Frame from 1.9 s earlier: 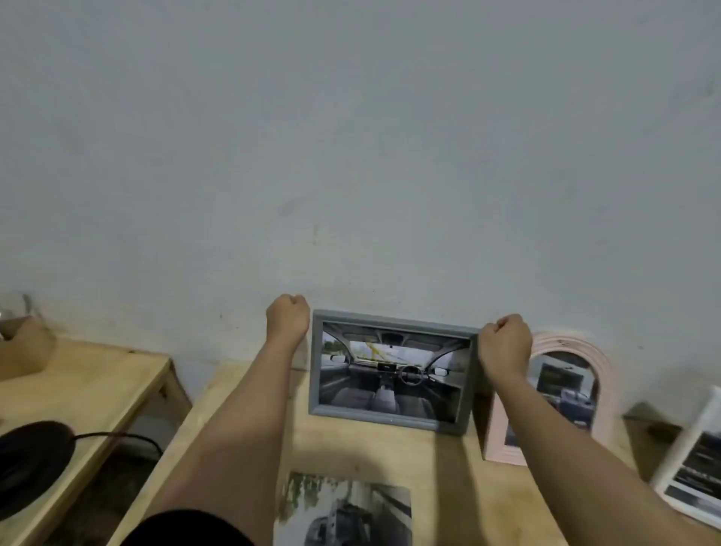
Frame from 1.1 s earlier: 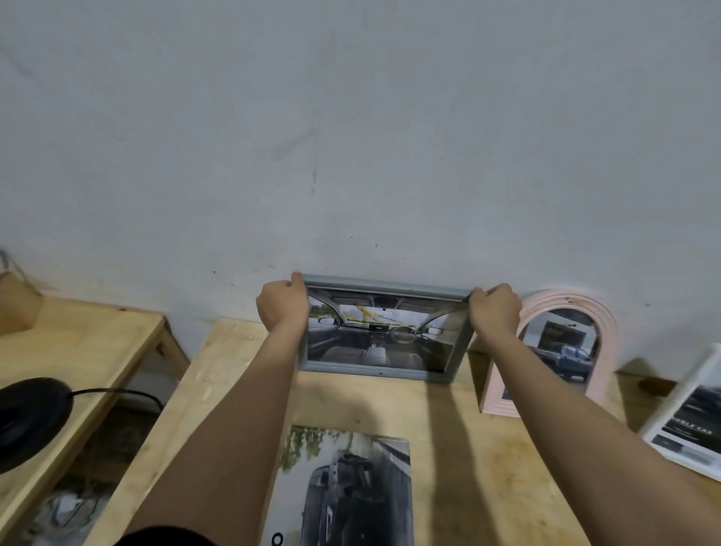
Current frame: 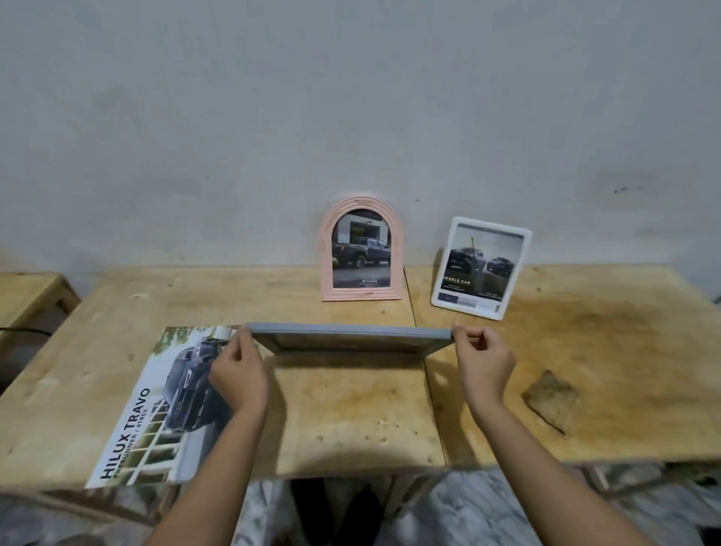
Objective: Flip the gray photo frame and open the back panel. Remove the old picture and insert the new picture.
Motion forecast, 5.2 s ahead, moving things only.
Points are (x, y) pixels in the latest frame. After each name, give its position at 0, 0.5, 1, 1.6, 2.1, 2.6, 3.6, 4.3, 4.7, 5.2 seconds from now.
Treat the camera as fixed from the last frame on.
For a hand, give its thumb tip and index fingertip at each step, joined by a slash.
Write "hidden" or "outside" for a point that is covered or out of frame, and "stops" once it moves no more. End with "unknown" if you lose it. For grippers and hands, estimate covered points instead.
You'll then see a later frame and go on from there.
gray photo frame: (349, 339) (357, 374) (360, 378) (360, 376) stops
stained brown back panel: hidden (355, 367) (361, 378) (363, 375) (365, 365) (420, 350) (519, 391) stops
car interior picture with purple advertisement back: hidden hidden hidden hidden (369, 418) (369, 418) (369, 418) (357, 374) (360, 373) (381, 368)
left hand: (239, 329)/(254, 348) (257, 409)/(259, 404) (308, 425)/(271, 405) (309, 428)/(270, 403) (311, 427)/(286, 409) (312, 424)/(279, 401) (304, 425)/(273, 405) stops
right hand: (458, 324)/(457, 337) (455, 394)/(452, 392) (401, 408)/(414, 403) (389, 386)/(406, 395) (399, 378)/(406, 384) (476, 352)/(476, 348) (459, 432)/(451, 439) (411, 406)/(440, 393) (434, 393)/(442, 398) (459, 368)/(462, 368)

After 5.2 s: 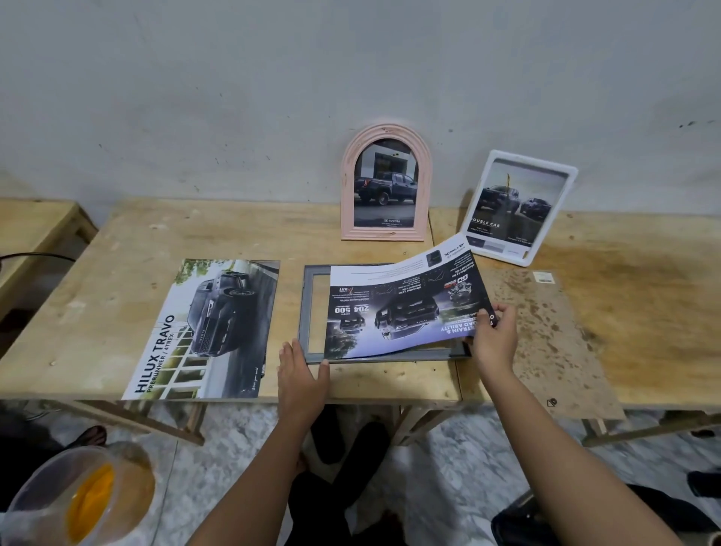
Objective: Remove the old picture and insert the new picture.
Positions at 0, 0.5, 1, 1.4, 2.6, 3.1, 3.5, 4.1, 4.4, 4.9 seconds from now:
car interior picture with purple advertisement back: (406, 304) (417, 292) (349, 339) (252, 294) (87, 326) stops
Hilux Travo picture: (208, 326) (208, 326) (208, 326) (208, 326) (208, 326) (208, 326) (264, 346) (257, 324) (261, 306) (375, 180)
left hand: (323, 358)/(291, 338) (310, 352)/(293, 339) (286, 275)/(278, 266) (181, 288)/(187, 290) (74, 328)/(82, 306) (93, 317)/(94, 307) (169, 318)/(164, 323) (172, 287)/(172, 294) (175, 277)/(188, 264) (267, 198)/(298, 163)
right hand: (485, 308)/(488, 308) (506, 314)/(511, 314) (427, 274)/(428, 274) (308, 280)/(310, 281) (101, 346)/(99, 319) (159, 312)/(156, 304) (257, 326)/(280, 319) (271, 305)/(267, 311) (282, 288)/(280, 288) (338, 175)/(331, 176)

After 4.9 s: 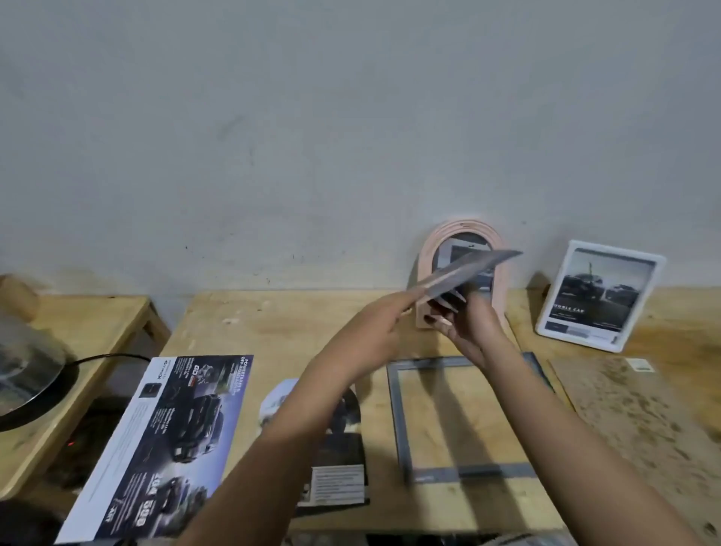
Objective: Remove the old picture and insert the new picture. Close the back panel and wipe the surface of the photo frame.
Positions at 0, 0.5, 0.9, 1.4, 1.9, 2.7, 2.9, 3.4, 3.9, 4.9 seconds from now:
stained brown back panel: (642, 437) (642, 437) (642, 437) (642, 437) (642, 437) (633, 435) (649, 440) (645, 448) (505, 401) (472, 412)
Hilux Travo picture: (462, 274) (478, 404) (475, 411) (466, 410) (456, 417) (417, 410) (417, 410) (417, 410) (417, 410) hidden
left hand: (400, 316)/(428, 281) (491, 457)/(498, 415) (482, 459)/(463, 423) (475, 459)/(456, 425) (540, 443)/(520, 427) (664, 491)/(658, 456) (700, 488)/(671, 447) (604, 380)/(573, 357) (444, 415)/(451, 423) (419, 438)/(407, 427)
right hand: (451, 282)/(437, 280) (557, 410)/(560, 407) (549, 428)/(544, 397) (522, 438)/(516, 408) (631, 459)/(616, 443) outside outside outside (607, 399)/(610, 372) (567, 395)/(570, 385)

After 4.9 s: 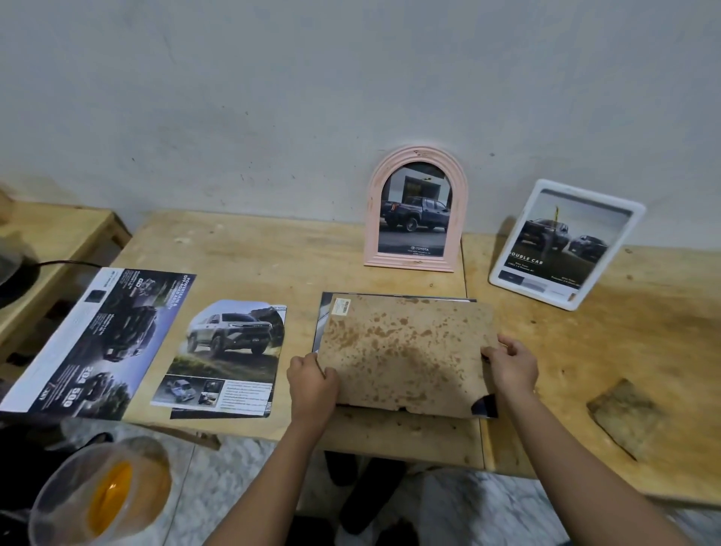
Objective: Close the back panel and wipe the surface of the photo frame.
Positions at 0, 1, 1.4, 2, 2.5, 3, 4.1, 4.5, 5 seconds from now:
left hand: (325, 368)/(320, 357) (349, 378)/(313, 356) (348, 377)/(311, 360) (397, 385)/(354, 341) (406, 390)/(353, 340) (406, 390)/(364, 323) (360, 358)/(326, 324) (360, 357)/(330, 322) (368, 356)/(349, 323)
right hand: (488, 346)/(498, 337) (415, 388)/(437, 345) (412, 387)/(433, 344) (430, 398)/(433, 343) (428, 394)/(435, 339) (432, 399)/(448, 320) (399, 388)/(427, 321) (410, 384)/(427, 318) (400, 402)/(427, 325)

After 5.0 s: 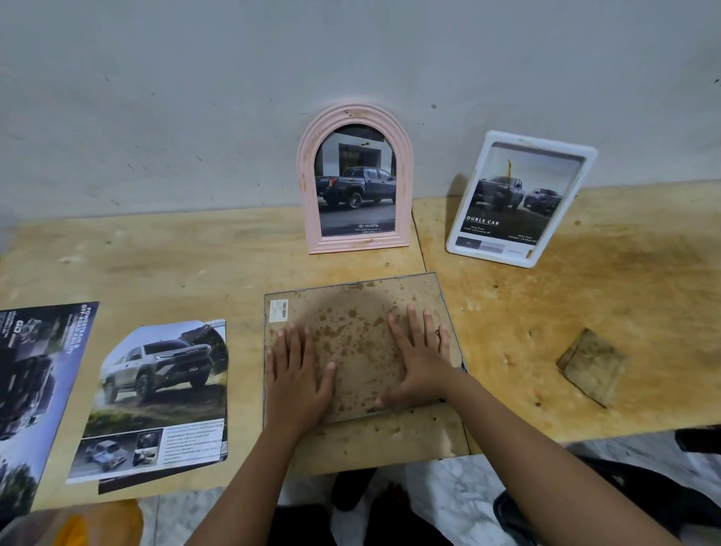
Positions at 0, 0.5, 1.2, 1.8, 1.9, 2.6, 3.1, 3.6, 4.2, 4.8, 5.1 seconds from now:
gray photo frame: (360, 348) (360, 348) (362, 355) (376, 302) (377, 312) (377, 344) (377, 341) (379, 341) (384, 348) (384, 379) (384, 379)
Hilux Travo picture: hidden hidden hidden (376, 309) (378, 317) (380, 352) (384, 349) (387, 348) (388, 362) (393, 422) (393, 422)
brown wiping cloth: (591, 366) (591, 366) (591, 366) (591, 366) (591, 366) (591, 366) (592, 362) (574, 358) (415, 300) (368, 316) (371, 303)
left hand: (330, 363)/(302, 327) (338, 369)/(296, 325) (284, 381)/(278, 355) (254, 318)/(253, 300) (256, 332)/(263, 315) (284, 392)/(287, 365) (284, 396)/(279, 371) (288, 400)/(280, 372) (287, 367)/(285, 350) (358, 308)/(354, 303) (371, 303)/(375, 294)
right hand: (374, 406)/(390, 313) (376, 376)/(395, 311) (412, 360)/(452, 345) (485, 296)/(483, 279) (494, 310)/(487, 289) (480, 365)/(475, 346) (593, 387)/(618, 386) (578, 383)/(572, 386) (440, 295)/(429, 278) (388, 308)/(391, 300) (396, 289)/(374, 298)

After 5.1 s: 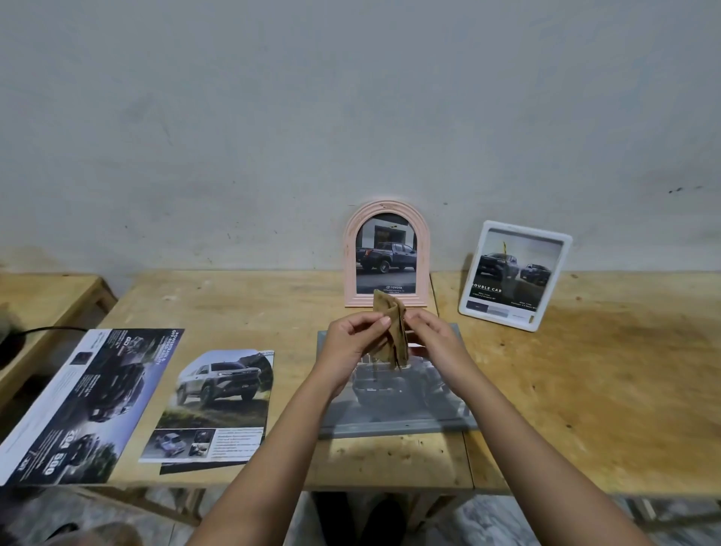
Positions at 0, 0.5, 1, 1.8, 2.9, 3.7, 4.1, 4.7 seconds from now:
brown wiping cloth: (389, 329) (381, 330) (403, 334) (387, 333) (395, 331) (415, 353) (376, 378) (318, 390)
left hand: (387, 321)/(391, 317) (334, 300)/(343, 305) (356, 295)/(389, 322) (377, 306)/(383, 315) (384, 324)/(375, 322) (327, 307)/(342, 316) (300, 421)/(306, 430) (309, 427)/(310, 426)
right hand: (405, 313)/(390, 320) (421, 301)/(406, 304) (415, 288)/(415, 296) (418, 310)/(423, 304) (410, 320)/(410, 325) (421, 337)/(409, 335) (394, 351)/(367, 369) (321, 404)/(298, 392)

